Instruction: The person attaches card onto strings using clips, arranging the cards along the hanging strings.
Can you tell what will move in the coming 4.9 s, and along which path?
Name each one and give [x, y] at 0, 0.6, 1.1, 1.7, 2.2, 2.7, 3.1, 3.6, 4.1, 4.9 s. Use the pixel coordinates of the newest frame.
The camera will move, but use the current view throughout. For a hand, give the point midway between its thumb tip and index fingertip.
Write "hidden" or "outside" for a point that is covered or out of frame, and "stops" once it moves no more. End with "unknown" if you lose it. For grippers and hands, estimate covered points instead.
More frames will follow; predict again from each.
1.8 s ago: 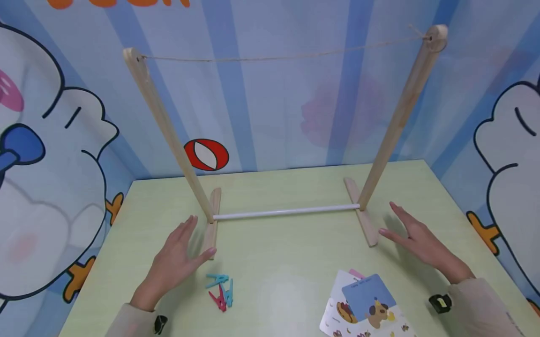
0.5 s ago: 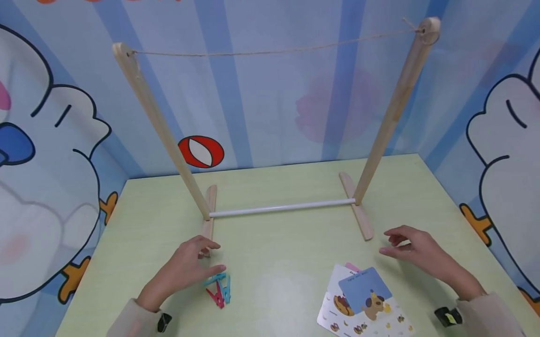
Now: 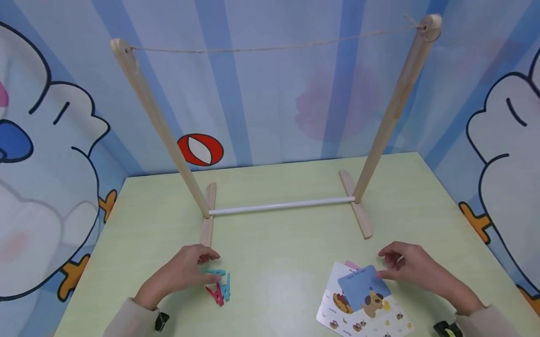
turquoise clothespin: [216, 273] [216, 273] [216, 273] [215, 275] [215, 275] [214, 273] [215, 265] [219, 255] [220, 253] [222, 248]
left hand: [224, 260] [221, 269] [218, 269] [214, 270] [214, 269] [214, 267] [214, 257] [218, 246] [220, 243] [218, 239]
right hand: [368, 258] [362, 270] [360, 268] [361, 268] [362, 268] [364, 269] [365, 265] [366, 259] [368, 258] [370, 252]

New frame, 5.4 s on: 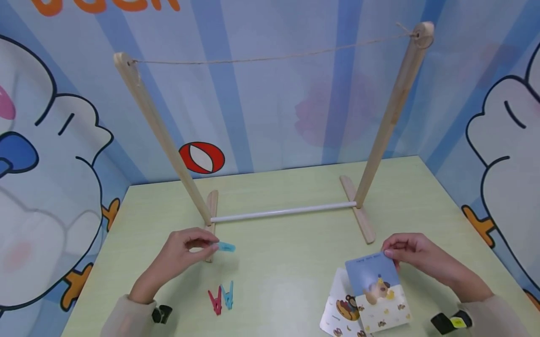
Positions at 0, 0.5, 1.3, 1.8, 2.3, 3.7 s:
turquoise clothespin: [225, 247] [229, 241] [237, 230] [239, 224] [244, 211] [237, 181]
blue dog picture card: [378, 292] [372, 274] [361, 241] [357, 222] [349, 208] [313, 177]
left hand: [222, 238] [225, 232] [230, 223] [230, 217] [236, 206] [226, 178]
right hand: [375, 245] [374, 231] [371, 205] [371, 188] [366, 176] [331, 148]

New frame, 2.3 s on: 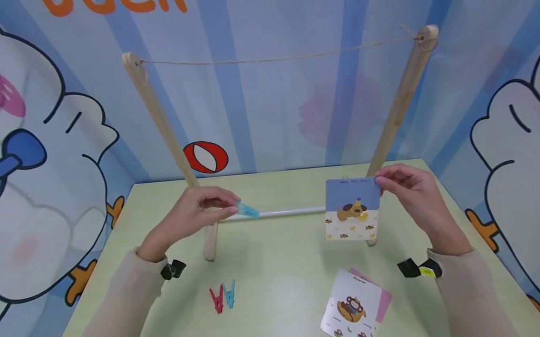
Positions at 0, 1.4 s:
turquoise clothespin: [247, 211] [240, 181]
blue dog picture card: [352, 209] [316, 178]
left hand: [239, 205] [230, 177]
right hand: [369, 178] [335, 149]

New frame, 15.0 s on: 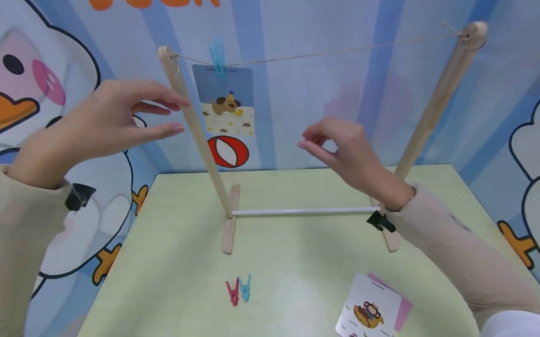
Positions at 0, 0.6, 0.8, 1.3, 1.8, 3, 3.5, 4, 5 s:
left hand: [190, 125] [196, 149] [200, 157] [206, 172] [213, 188] [225, 220] [229, 240] [233, 258] [236, 278]
right hand: [299, 147] [318, 163] [320, 167] [327, 178] [335, 190] [360, 213] [370, 224] [375, 238] [381, 250]

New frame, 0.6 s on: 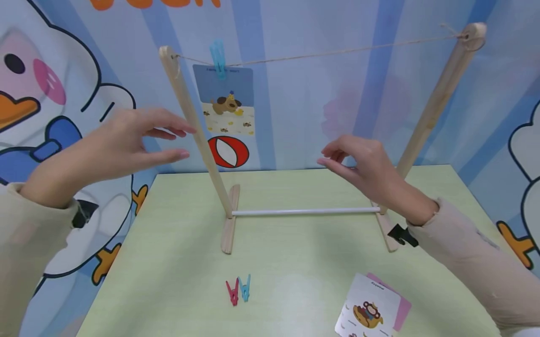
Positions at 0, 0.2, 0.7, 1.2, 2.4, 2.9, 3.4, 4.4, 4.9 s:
left hand: [197, 148] [200, 157] [207, 171] [213, 187] [225, 219] [229, 240] [233, 258] [236, 278] [237, 280]
right hand: [318, 163] [320, 167] [327, 178] [335, 190] [360, 213] [370, 224] [375, 238] [381, 250] [382, 252]

